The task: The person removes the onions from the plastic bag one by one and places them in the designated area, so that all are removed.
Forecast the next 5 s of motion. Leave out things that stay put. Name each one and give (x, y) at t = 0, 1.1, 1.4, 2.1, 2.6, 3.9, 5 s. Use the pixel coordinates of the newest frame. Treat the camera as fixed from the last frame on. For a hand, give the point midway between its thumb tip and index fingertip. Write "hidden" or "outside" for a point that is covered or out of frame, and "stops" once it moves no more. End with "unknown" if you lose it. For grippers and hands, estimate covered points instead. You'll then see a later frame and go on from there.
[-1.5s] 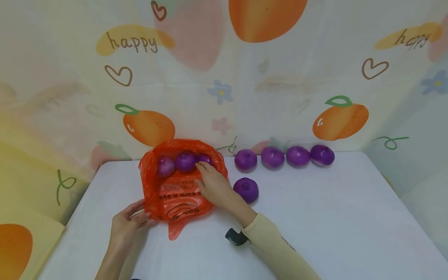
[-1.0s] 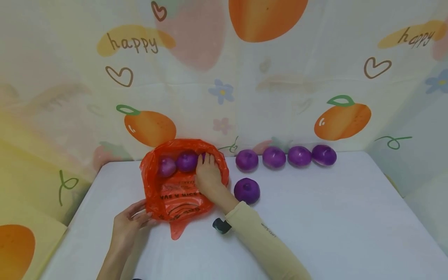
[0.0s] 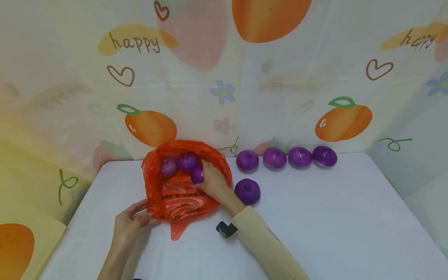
purple onion: (199, 173) (196, 174) (209, 170) (251, 164) (273, 176) (275, 185) (276, 185)
right hand: (194, 172) (191, 174) (202, 171) (246, 166) (269, 176) (267, 178) (187, 167)

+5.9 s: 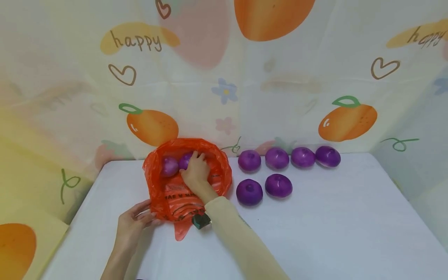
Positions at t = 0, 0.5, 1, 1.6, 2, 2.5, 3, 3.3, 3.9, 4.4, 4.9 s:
purple onion: (188, 162) (185, 164) (181, 168) (198, 170) (219, 172) (264, 164) (304, 169) (314, 181) (309, 186) stops
right hand: (185, 160) (181, 162) (177, 166) (191, 169) (211, 172) (258, 165) (297, 170) (307, 180) (306, 181) (283, 168) (237, 168)

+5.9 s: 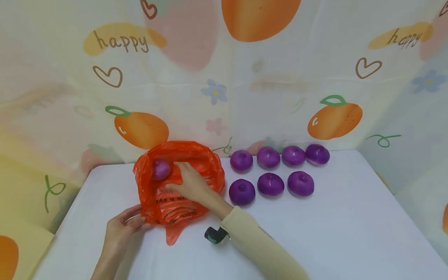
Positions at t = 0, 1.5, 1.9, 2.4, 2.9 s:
light purple onion: (161, 170) (161, 175) (163, 176) (197, 162) (256, 151)
right hand: (167, 173) (159, 174) (162, 175) (193, 161) (252, 150)

